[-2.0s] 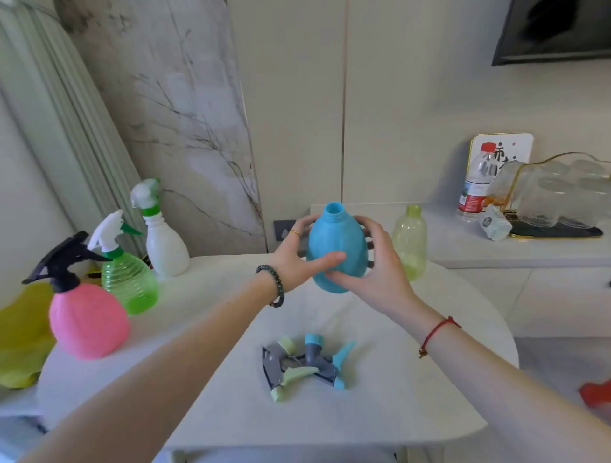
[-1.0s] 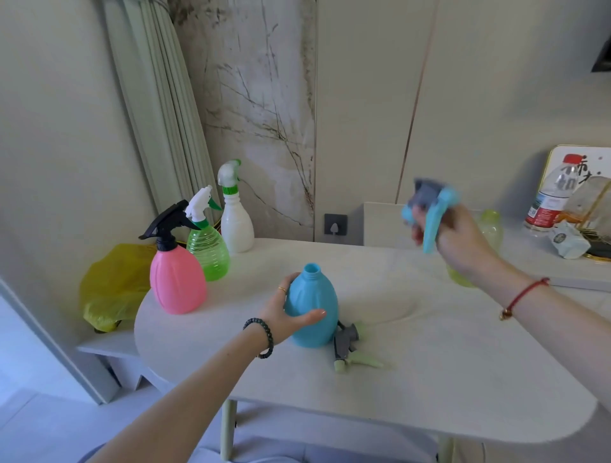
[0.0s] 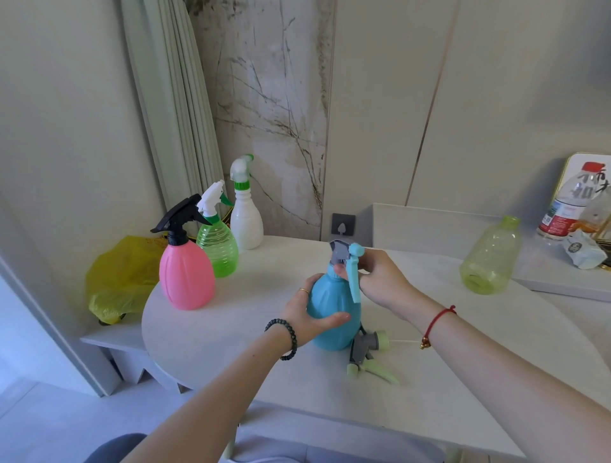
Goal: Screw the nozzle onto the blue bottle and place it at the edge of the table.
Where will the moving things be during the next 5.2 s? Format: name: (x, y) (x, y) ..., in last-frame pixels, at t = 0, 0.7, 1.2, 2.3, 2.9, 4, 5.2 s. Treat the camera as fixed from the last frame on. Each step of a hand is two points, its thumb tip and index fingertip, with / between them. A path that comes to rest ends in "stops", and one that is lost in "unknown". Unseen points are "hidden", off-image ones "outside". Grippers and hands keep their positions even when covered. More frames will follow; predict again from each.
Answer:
grey and blue spray nozzle: (345, 260) (325, 251) (331, 248) (335, 242) (345, 257) (339, 250) (340, 243)
left hand: (348, 314)/(326, 274) (349, 312)/(324, 271) (349, 311)/(325, 272) (351, 311)/(328, 272) (351, 311)/(326, 272) (351, 311)/(327, 273) (320, 294)/(319, 274)
right hand: (327, 264)/(330, 262) (320, 265)/(343, 256) (325, 272)/(343, 225) (332, 272)/(319, 213) (331, 256)/(354, 251) (352, 245)/(322, 233) (320, 327)/(347, 282)

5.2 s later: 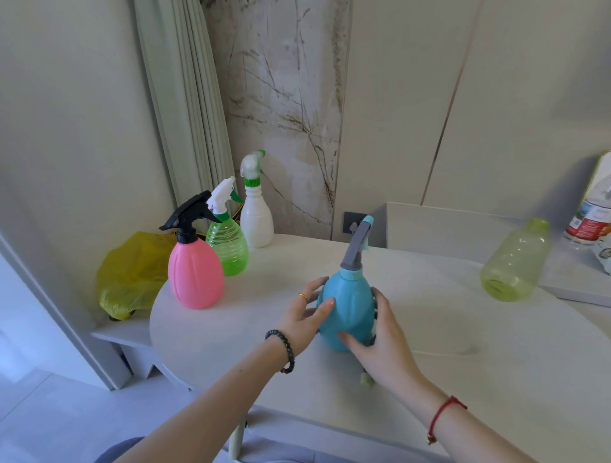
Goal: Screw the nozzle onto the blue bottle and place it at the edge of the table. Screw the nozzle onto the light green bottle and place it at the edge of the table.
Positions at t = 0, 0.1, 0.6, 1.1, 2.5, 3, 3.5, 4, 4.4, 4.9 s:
blue plastic bottle: (347, 309) (336, 289) (298, 224) stops
grey and blue spray nozzle: (356, 245) (342, 228) (300, 178) stops
light green translucent bottle: (516, 263) (516, 263) (516, 263) (516, 263) (325, 299) (340, 303) (344, 305) (344, 308) stops
grey and light green spray nozzle: (367, 378) (367, 378) (367, 378) (367, 378) (381, 358) (450, 74) (431, 92) (351, 249) (344, 244) (351, 241)
left hand: (332, 298)/(331, 277) (324, 281)/(320, 262) (289, 216)/(281, 214) (299, 239)/(290, 232) (339, 308)/(319, 272) (356, 316)/(328, 276) (360, 317)/(335, 277) (360, 315)/(334, 279) (361, 320)/(325, 276) (357, 224)/(366, 216)
right hand: (333, 333)/(361, 286) (320, 309)/(349, 267) (287, 237)/(305, 214) (367, 237)/(391, 203) (392, 359)/(388, 340) (412, 108)/(419, 108) (396, 117)/(406, 116) (339, 261)/(338, 251) (332, 262)/(350, 256) (328, 255)/(358, 256)

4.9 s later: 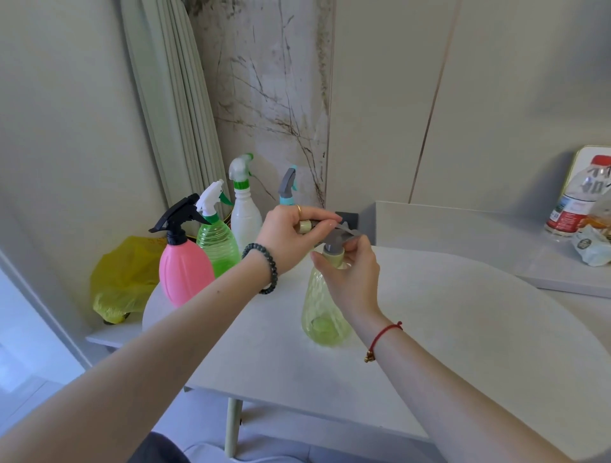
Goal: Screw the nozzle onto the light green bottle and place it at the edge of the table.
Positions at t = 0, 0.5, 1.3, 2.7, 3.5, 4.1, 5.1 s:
light green translucent bottle: (327, 305) (327, 305) (327, 305) (327, 305) (327, 305) (324, 304) (263, 243)
grey and light green spray nozzle: (331, 237) (329, 235) (329, 235) (330, 236) (334, 236) (325, 237) (267, 190)
left hand: (335, 220)/(343, 213) (332, 218)/(340, 217) (333, 219)/(341, 220) (335, 221)/(343, 221) (334, 222)/(343, 213) (309, 318)/(301, 301) (254, 254)/(246, 252)
right hand: (311, 251)/(338, 251) (310, 259)/(337, 248) (317, 261)/(329, 239) (316, 263)/(331, 226) (317, 261)/(324, 248) (305, 344)/(325, 286) (253, 275)/(285, 240)

